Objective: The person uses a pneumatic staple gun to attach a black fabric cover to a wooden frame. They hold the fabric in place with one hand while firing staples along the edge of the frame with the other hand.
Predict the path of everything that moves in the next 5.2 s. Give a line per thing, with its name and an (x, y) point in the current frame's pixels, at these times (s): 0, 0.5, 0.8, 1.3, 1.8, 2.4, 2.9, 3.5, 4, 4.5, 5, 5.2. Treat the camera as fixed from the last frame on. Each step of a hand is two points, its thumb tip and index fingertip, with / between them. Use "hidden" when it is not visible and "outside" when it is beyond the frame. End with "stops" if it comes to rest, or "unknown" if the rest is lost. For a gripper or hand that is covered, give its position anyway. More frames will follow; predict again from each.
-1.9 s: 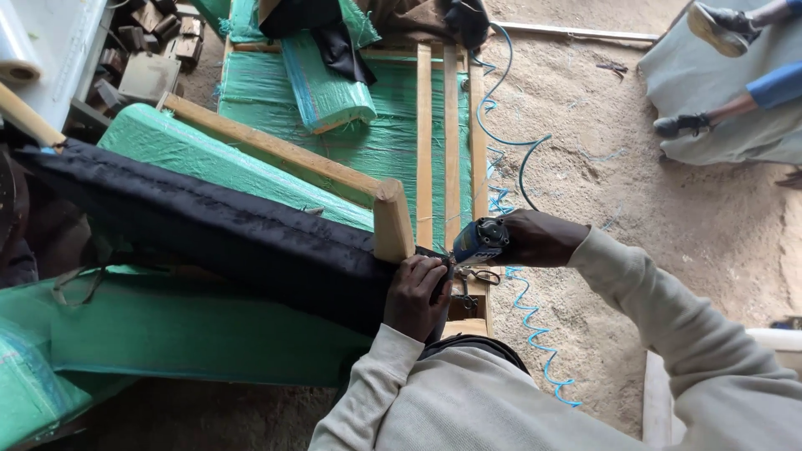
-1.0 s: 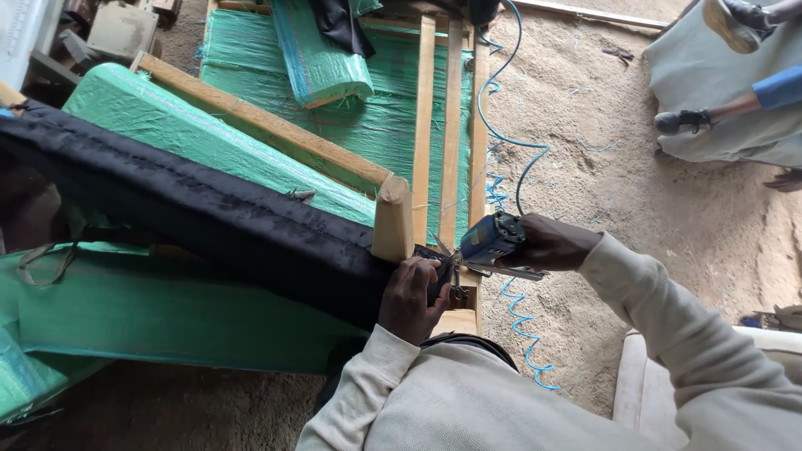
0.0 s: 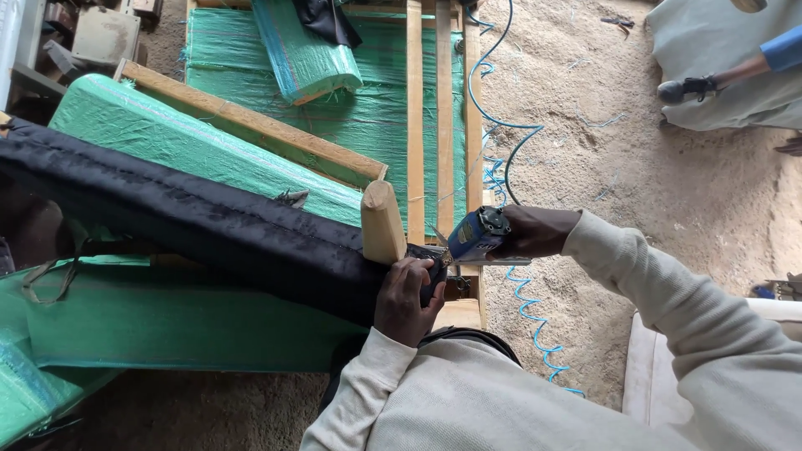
blue pneumatic staple gun: (479, 236) (478, 239) (482, 238) (476, 237) (464, 228) (462, 218) (454, 216) (480, 239) (506, 273) (502, 280) (508, 279) (476, 266)
black fabric-covered wooden frame with legs: (211, 225) (218, 228) (225, 233) (222, 235) (222, 232) (227, 233) (225, 231) (227, 248) (242, 262) (231, 276) (221, 280) (212, 280)
left hand: (443, 283)/(427, 286) (445, 284)/(427, 288) (444, 285)/(427, 288) (445, 286)/(427, 288) (445, 285)/(427, 288) (447, 286)/(427, 288) (448, 287)/(428, 286) (441, 285)/(443, 276) (435, 315)/(417, 283) (443, 302)/(424, 269) (417, 304)/(391, 274) (398, 271)/(363, 240)
right hand: (484, 252)/(487, 251) (487, 261)/(486, 252) (494, 262)/(491, 253) (492, 260)/(485, 245) (481, 244)/(470, 231) (484, 229)/(469, 212) (475, 228)/(460, 214) (476, 261)/(468, 248) (496, 295)/(494, 280) (490, 299)/(487, 286) (491, 303)/(502, 315) (461, 292)/(471, 293)

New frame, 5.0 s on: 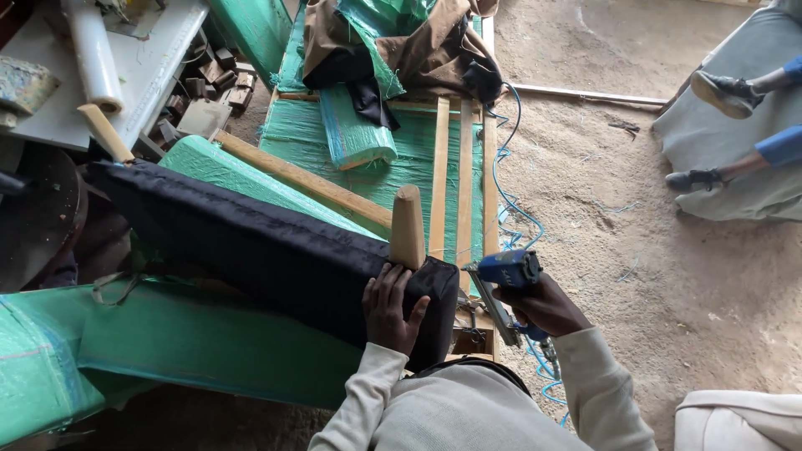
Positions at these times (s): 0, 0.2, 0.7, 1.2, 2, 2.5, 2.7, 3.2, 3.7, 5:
blue pneumatic staple gun: (508, 274) (479, 260) (455, 249) (454, 249) (456, 278) (443, 265) (443, 267) (442, 271) (446, 272) (450, 273)
black fabric-covered wooden frame with legs: (276, 257) (267, 261) (255, 260) (251, 250) (255, 259) (243, 255) (239, 254) (236, 250) (234, 256) (234, 262)
left hand: (430, 299)/(410, 273) (416, 275)/(389, 243) (425, 276)/(415, 278) (420, 269)/(410, 277) (417, 275)/(410, 278) (413, 271)/(405, 273) (411, 271)/(404, 274) (418, 275)/(412, 279) (412, 272)/(402, 274) (405, 268)/(397, 215)
right hand: (493, 295)/(503, 307) (467, 282)/(476, 285) (447, 270)/(461, 275) (449, 272)/(459, 273) (470, 275)/(452, 263) (437, 262)/(428, 264) (443, 262)/(430, 266) (432, 263)/(427, 264) (441, 267)/(435, 267) (449, 265)/(444, 262)

